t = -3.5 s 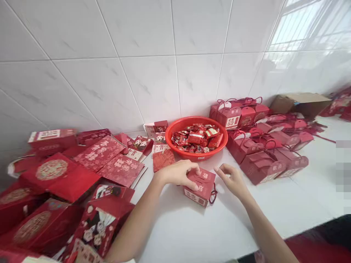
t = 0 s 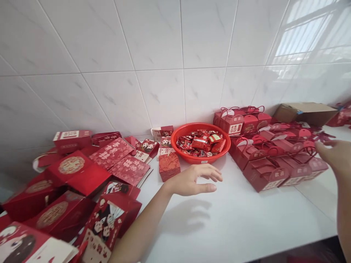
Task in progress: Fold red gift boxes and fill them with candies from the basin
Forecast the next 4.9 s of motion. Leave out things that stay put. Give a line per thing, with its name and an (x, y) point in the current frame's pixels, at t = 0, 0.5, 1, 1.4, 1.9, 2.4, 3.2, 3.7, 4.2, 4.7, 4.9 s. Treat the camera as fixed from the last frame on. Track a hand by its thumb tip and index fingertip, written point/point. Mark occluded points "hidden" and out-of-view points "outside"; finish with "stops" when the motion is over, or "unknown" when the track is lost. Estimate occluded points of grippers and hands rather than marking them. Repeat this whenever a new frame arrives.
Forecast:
red gift box with gold emblem and tan rope handles: (79, 172) (79, 172) (79, 172) (73, 172) (75, 173) (112, 175) (190, 178) (197, 188) (203, 192) stops
left hand: (219, 190)/(223, 185) (228, 230)/(237, 218) (215, 231)/(224, 214) (206, 219)/(213, 206) (195, 211)/(204, 198) (162, 166)/(173, 164) (186, 153)/(190, 158) (196, 165)/(201, 168) (198, 169)/(200, 175) (186, 184)/(197, 173) (181, 189)/(192, 174)

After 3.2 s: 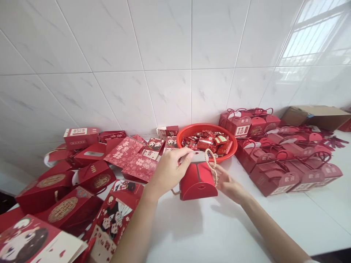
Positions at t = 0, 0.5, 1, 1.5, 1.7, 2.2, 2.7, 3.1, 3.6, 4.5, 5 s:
red gift box with gold emblem and tan rope handles: (197, 179) (204, 189) (210, 193) (207, 195) (207, 193) (204, 185) stops
left hand: (195, 153)/(198, 158) (203, 165)/(208, 169) (205, 169)/(207, 176) (192, 185)/(203, 174) (187, 190)/(198, 175) (191, 186)/(198, 168) (189, 183)/(197, 165) (190, 184)/(197, 166) (191, 178)/(195, 167) (196, 157)/(201, 154) (194, 136)/(192, 133)
right hand: (218, 186)/(208, 165) (204, 185)/(204, 187) (207, 180)/(212, 182) (220, 181)/(221, 185) (219, 179)/(218, 183) (216, 175)/(213, 174) (215, 177)/(211, 167) (216, 179)/(210, 168) (217, 163)/(212, 157) (196, 130)/(196, 129) (199, 133)/(198, 133)

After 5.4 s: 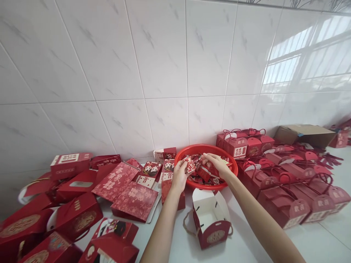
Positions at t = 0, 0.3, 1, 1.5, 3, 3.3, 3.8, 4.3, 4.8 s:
handful of wrapped candies: (189, 166) (184, 166) (188, 168) (186, 167) (185, 167) (185, 168) (192, 166) (207, 179) (211, 208)
left hand: (189, 160)/(187, 163) (183, 160)/(181, 162) (189, 161)/(187, 161) (188, 163)/(184, 164) (184, 159)/(183, 159) (184, 160)/(183, 160) (194, 163)/(191, 159) (220, 187)/(216, 170) (215, 203)/(222, 194)
right hand: (203, 153)/(201, 161) (204, 155)/(201, 152) (189, 160)/(193, 164) (199, 158)/(202, 159) (192, 160)/(193, 158) (196, 152)/(200, 152) (204, 164)/(204, 163) (215, 173)/(218, 178) (218, 184)/(221, 189)

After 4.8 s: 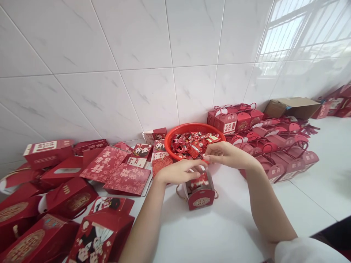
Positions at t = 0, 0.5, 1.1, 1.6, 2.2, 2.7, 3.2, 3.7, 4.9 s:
red gift box with gold emblem and tan rope handles: (199, 191) (199, 190) (200, 194) (201, 196) (202, 201) (202, 200) (197, 187) (203, 182) outside
handful of wrapped candies: (197, 179) (197, 190) hidden hidden hidden hidden hidden hidden hidden
left hand: (201, 175)/(209, 167) (184, 183)/(188, 173) (202, 192)/(202, 186) (195, 175)/(193, 173) (201, 204)/(198, 197) (200, 198)/(200, 187) (194, 170)/(195, 157) (198, 170)/(200, 150) (201, 170)/(203, 163)
right hand: (204, 158)/(207, 162) (209, 183)/(206, 177) (204, 198)/(197, 182) (203, 196)/(209, 181) (204, 198)/(210, 184) (205, 186)/(205, 175) (205, 166)/(204, 159) (197, 171)/(202, 171) outside

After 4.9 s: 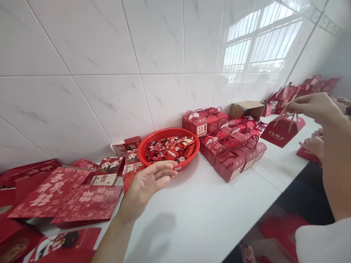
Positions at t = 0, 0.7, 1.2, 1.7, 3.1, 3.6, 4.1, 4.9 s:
red gift box with gold emblem and tan rope handles: (282, 131) (269, 141) hidden hidden hidden hidden hidden (267, 145)
dark red gift box with gold emblem and red cord handles: outside outside outside outside outside hidden hidden (170, 199)
left hand: (170, 176)/(173, 169) (177, 177)/(179, 172) (177, 180)/(179, 175) (89, 217)/(92, 200) outside unknown
right hand: (284, 105)/(284, 108) (256, 129)/(260, 132) (207, 129)/(207, 127) (177, 230)/(174, 231) (177, 232)/(176, 236) (178, 230)/(174, 235) (172, 229)/(173, 228) (178, 208)/(168, 182)

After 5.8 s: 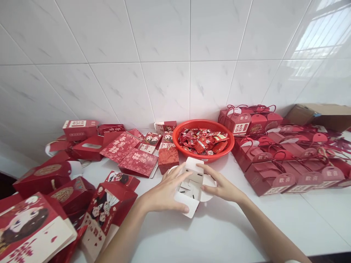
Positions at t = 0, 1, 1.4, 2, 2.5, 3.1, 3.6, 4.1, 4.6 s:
dark red gift box with gold emblem and red cord handles: (191, 188) (195, 181) (195, 181) (195, 181) (195, 181) (195, 181) (195, 181) (195, 181) (195, 185)
handful of wrapped candies: hidden hidden (201, 139) (190, 133) (189, 135) (187, 134) (195, 139) (196, 155) (193, 177)
left hand: (186, 212)/(193, 172) (192, 165)/(195, 157) (199, 143)/(198, 137) (195, 131)/(193, 129) (190, 126)/(190, 129) (186, 125)/(188, 127) (196, 134)/(193, 134) (199, 158)/(203, 159) (184, 183)/(187, 173)
right hand: (200, 187)/(196, 164) (208, 147)/(200, 141) (202, 129)/(201, 136) (194, 123)/(195, 122) (202, 121)/(203, 120) (194, 122)/(196, 123) (198, 145)/(198, 144) (204, 138)/(196, 142) (189, 161)/(187, 158)

